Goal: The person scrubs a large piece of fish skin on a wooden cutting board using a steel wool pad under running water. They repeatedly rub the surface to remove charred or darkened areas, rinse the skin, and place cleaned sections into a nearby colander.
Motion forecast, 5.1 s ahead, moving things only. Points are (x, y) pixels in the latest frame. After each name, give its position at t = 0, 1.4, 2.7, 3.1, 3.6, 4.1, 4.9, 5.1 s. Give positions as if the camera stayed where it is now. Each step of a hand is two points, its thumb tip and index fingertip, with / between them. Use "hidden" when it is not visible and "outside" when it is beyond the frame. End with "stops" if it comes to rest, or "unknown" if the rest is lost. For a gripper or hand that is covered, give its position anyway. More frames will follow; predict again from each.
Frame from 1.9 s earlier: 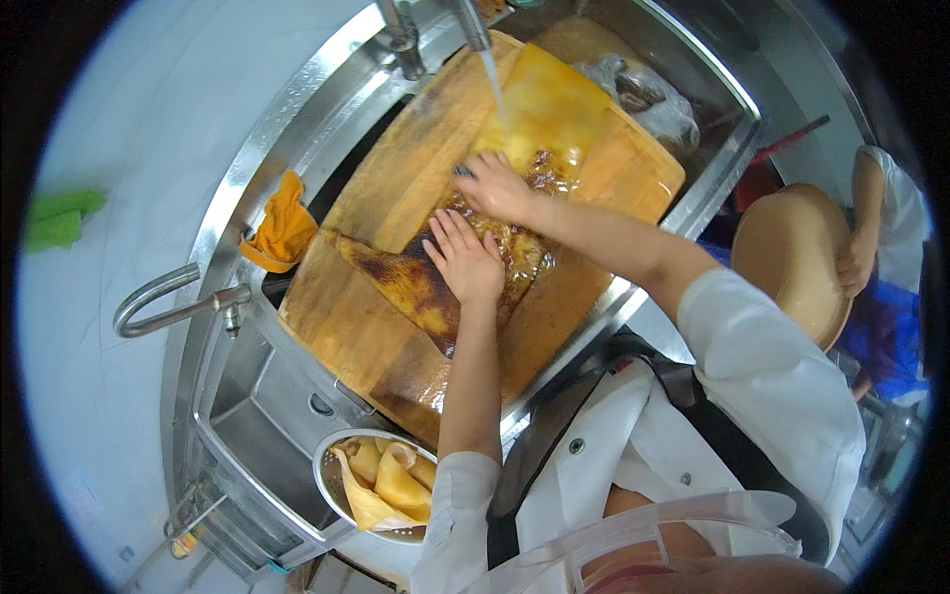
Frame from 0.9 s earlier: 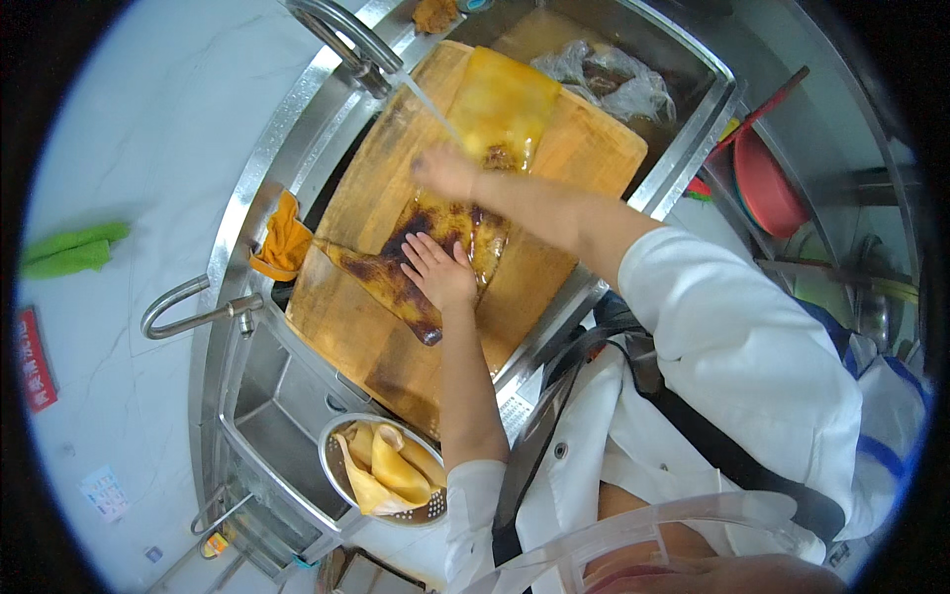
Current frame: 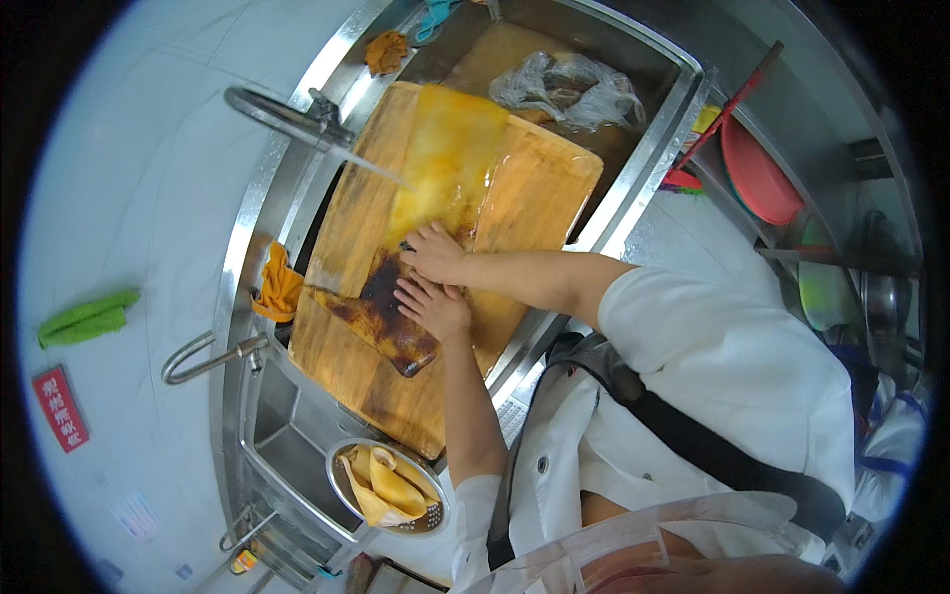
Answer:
large yellow charred skin: (430, 215) (426, 227) (419, 240) (422, 255) (423, 250) (426, 253) (431, 235) (426, 254)
steel wool pad: (408, 247) (460, 193) (420, 158) (380, 232) (377, 205) (382, 216) (398, 183) (392, 223)
right hand: (420, 253)/(413, 247) (466, 211)/(456, 205) (418, 183)/(417, 178) (390, 245)/(382, 241) (386, 222)/(380, 217) (386, 212)/(383, 202) (396, 200)/(391, 190) (393, 229)/(388, 220)

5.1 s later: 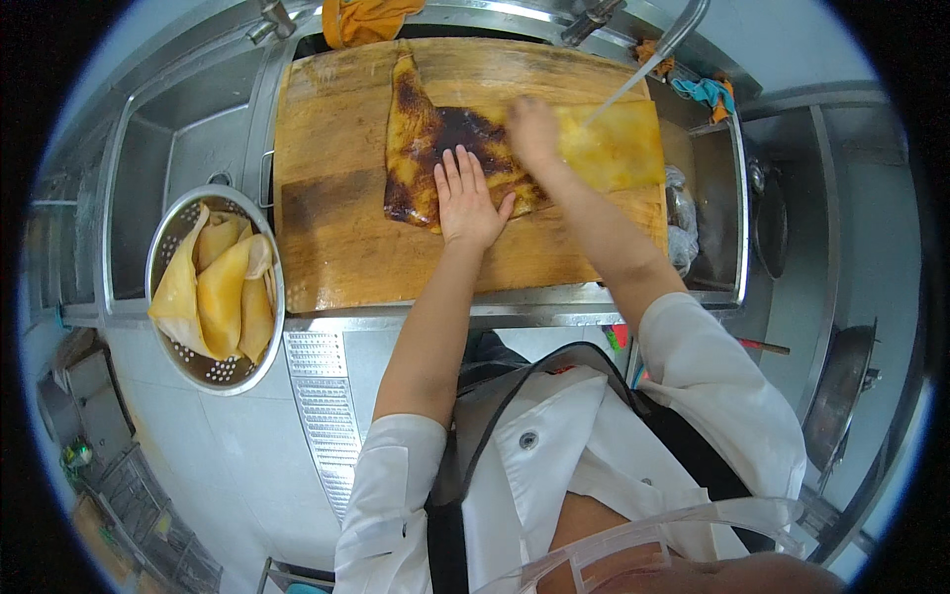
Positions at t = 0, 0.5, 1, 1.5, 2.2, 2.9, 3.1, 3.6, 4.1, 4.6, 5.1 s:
large yellow charred skin: (508, 157) (500, 164) (507, 162) (501, 157) (511, 142) (517, 154) (528, 148) (518, 144) stops
steel wool pad: (515, 110) (484, 121) (477, 113) (468, 115) (445, 94) (592, 110) (478, 114) (461, 116) (477, 168) (481, 186) (488, 178)
left hand: (508, 193)/(466, 153) (515, 189)/(467, 149) (514, 183)/(478, 148) (519, 189)/(472, 149) (522, 191)/(469, 147) (518, 197)/(466, 155) (519, 197)/(472, 154) (500, 204)/(462, 157) (462, 190)/(443, 154) (453, 189)/(441, 155) (442, 191)/(436, 158)
right hand: (510, 114)/(516, 105) (484, 129)/(484, 122) (473, 126)/(474, 113) (469, 124)/(467, 111) (453, 99)/(450, 86) (564, 111)/(573, 107) (488, 123)/(496, 113) (463, 132)/(465, 121) (474, 185)/(478, 177) (489, 199)/(489, 191) (494, 191)/(497, 186)

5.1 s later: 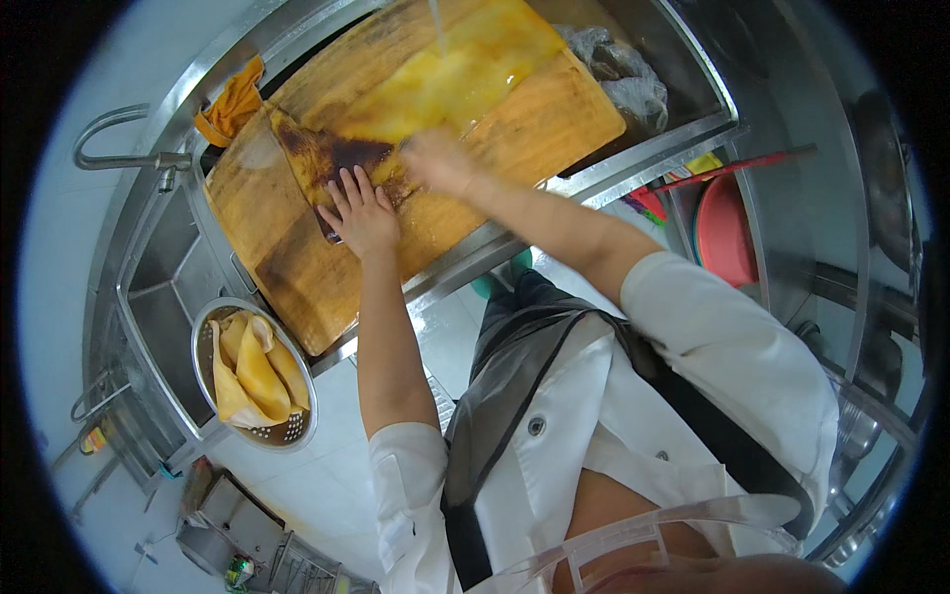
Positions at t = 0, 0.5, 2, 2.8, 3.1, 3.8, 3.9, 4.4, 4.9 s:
steel wool pad: (407, 150) (412, 112) (499, 68) (366, 111) (419, 125) (356, 89) (334, 90) (364, 60) (463, 36)
left hand: (377, 187)/(355, 165) (376, 194)/(356, 172) (376, 195)/(352, 175) (419, 168)/(376, 157) (427, 154)/(374, 153) (441, 140)/(385, 138) (442, 139)/(386, 137) (436, 146)/(384, 138) (360, 193)/(308, 208)
right hand: (418, 157)/(419, 151) (419, 129)/(418, 125) (480, 94)/(480, 87) (379, 123)/(373, 116) (421, 143)/(408, 134) (366, 107)/(356, 99) (348, 105)/(339, 97) (370, 77)/(361, 67) (469, 44)/(460, 30)

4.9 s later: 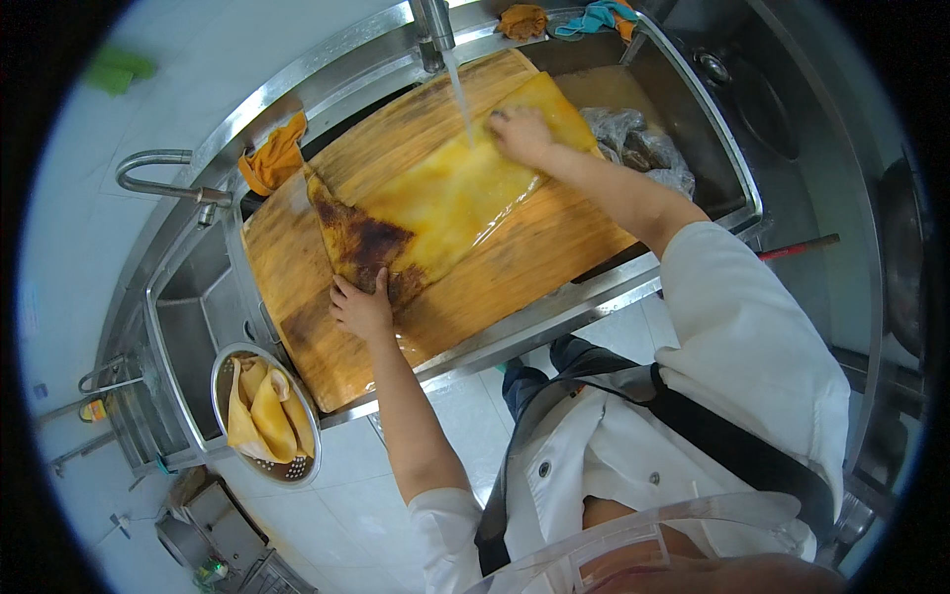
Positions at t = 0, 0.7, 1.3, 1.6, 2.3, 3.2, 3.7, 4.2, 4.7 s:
large yellow charred skin: (445, 202) (442, 203) (441, 181) (429, 185) (447, 190) (437, 210) (390, 230) (369, 250) (371, 241)
steel wool pad: (497, 120) (500, 121) (494, 127) (458, 133) (326, 224) (551, 160) (513, 164) (454, 138) (459, 122)
left hand: (384, 270)/(335, 275) (383, 252)/(334, 245) (321, 232)/(287, 219) (256, 215)/(230, 189) (340, 268)/(379, 252) (405, 201)/(385, 182) (465, 181)/(449, 180) (459, 200)/(445, 173) (472, 180)/(454, 152)
right hand: (502, 130)/(495, 114) (502, 136)/(486, 117) (502, 138)/(487, 118) (464, 151)/(461, 130) (325, 245)/(334, 211) (543, 173)/(554, 154) (507, 175)/(519, 148) (454, 148)/(457, 143) (457, 130)/(458, 126)

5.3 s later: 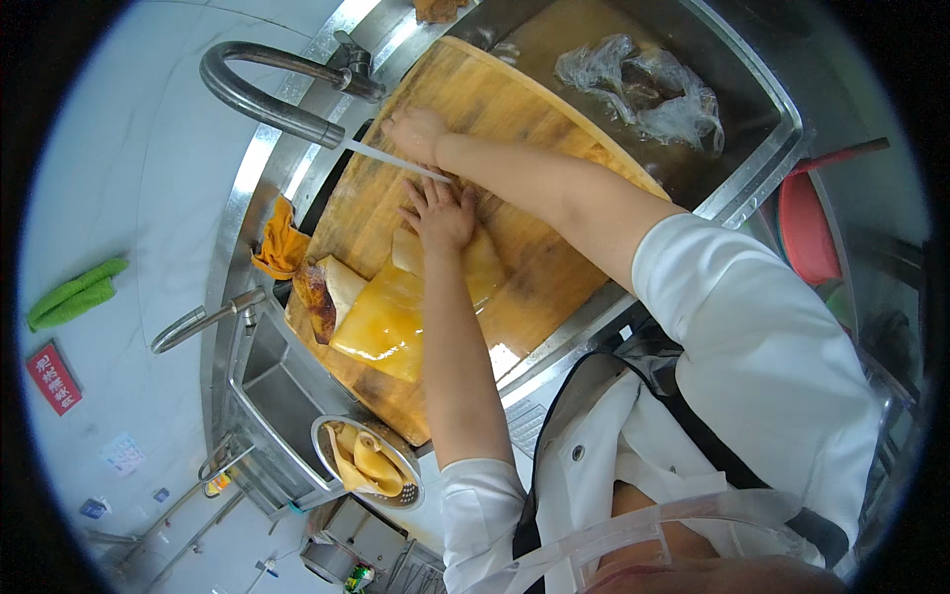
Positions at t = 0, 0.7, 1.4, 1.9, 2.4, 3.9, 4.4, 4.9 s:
large yellow charred skin: (395, 303) (396, 307) (409, 291) (398, 329) (381, 302) (436, 242) (423, 255) (433, 266)
steel wool pad: (392, 128) (457, 169) (540, 176) (419, 193) hidden hidden hidden (543, 208)
left hand: (469, 188)/(431, 170) (476, 186)/(431, 168) (490, 155)/(448, 161) (501, 281)/(488, 275) (420, 377)/(412, 369) (393, 319)/(361, 305) (290, 348)/(282, 331) (384, 389)/(368, 385)
right hand: (399, 142)/(403, 138) (456, 178)/(456, 168) (522, 168)/(525, 158) (397, 200)/(386, 177) (359, 218)/(333, 227) (559, 186)/(549, 177) (516, 229)/(502, 222) (512, 201)/(510, 165)

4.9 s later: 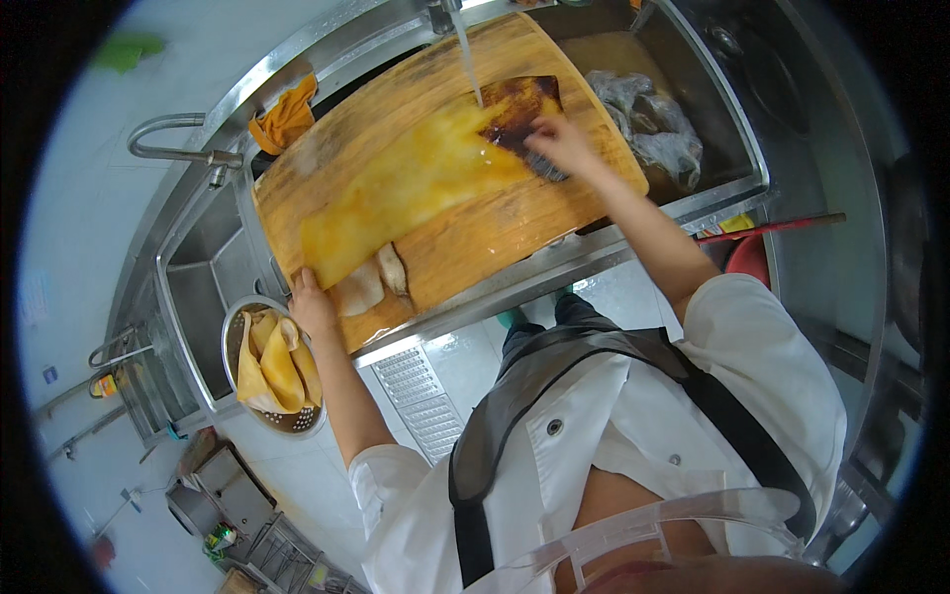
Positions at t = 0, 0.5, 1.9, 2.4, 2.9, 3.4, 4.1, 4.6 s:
large yellow charred skin: (430, 171) (432, 175) (417, 201) (412, 198) (406, 200) (413, 202) (409, 194) (410, 190)
steel wool pad: (546, 162) (575, 101) (453, 91) (431, 76) (448, 72) (484, 65) (432, 125) (423, 109)
left hand: (320, 284)/(306, 273) (413, 151)/(384, 143) unknown
right hand: (525, 143)/(533, 119) (547, 78)/(544, 76) (458, 103)/(456, 95) (432, 96)/(429, 86) (446, 90)/(447, 79) (480, 75)/(481, 69) (431, 140)/(430, 132) (423, 120)/(420, 111)

